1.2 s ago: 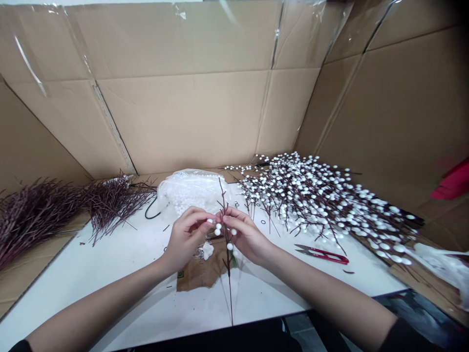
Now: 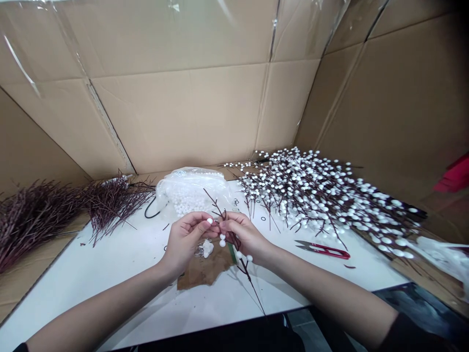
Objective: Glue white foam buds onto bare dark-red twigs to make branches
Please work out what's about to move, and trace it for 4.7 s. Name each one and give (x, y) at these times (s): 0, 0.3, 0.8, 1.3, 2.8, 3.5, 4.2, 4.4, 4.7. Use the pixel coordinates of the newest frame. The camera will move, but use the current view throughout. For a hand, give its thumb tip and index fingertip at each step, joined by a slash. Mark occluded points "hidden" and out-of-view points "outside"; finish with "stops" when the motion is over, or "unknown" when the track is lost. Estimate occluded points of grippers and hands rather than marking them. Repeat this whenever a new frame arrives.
dark-red twig with white buds: (236, 249) (237, 250) (237, 251) (236, 251) (207, 257) (220, 255) (226, 255) (228, 254) (233, 252)
white foam bud: (210, 221) (211, 222) (212, 223) (212, 224) (207, 232) (213, 232) (218, 233) (218, 233) (222, 233)
left hand: (211, 219)/(212, 220) (212, 221)/(213, 221) (213, 223)/(212, 222) (212, 224)/(213, 223) (214, 224)/(210, 222) (190, 209)/(193, 211) (194, 217)/(190, 221) stops
right hand: (218, 224)/(223, 230) (220, 226)/(223, 231) (218, 226)/(222, 233) (216, 227)/(221, 235) (213, 223)/(212, 220) (216, 216)/(217, 225) (215, 223)/(218, 229) (216, 223)/(218, 229) (217, 222)/(223, 228)

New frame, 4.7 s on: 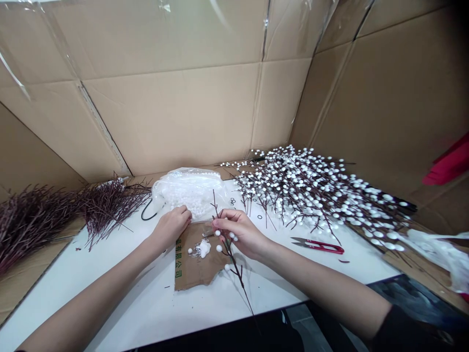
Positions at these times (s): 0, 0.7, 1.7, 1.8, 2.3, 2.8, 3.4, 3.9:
left hand: (190, 218)/(191, 222) (207, 220)/(205, 218) (210, 222)/(207, 222) (210, 223)/(207, 223) (207, 221)/(207, 217) (207, 220)/(206, 214) (211, 224)/(211, 220) (211, 225)/(212, 223)

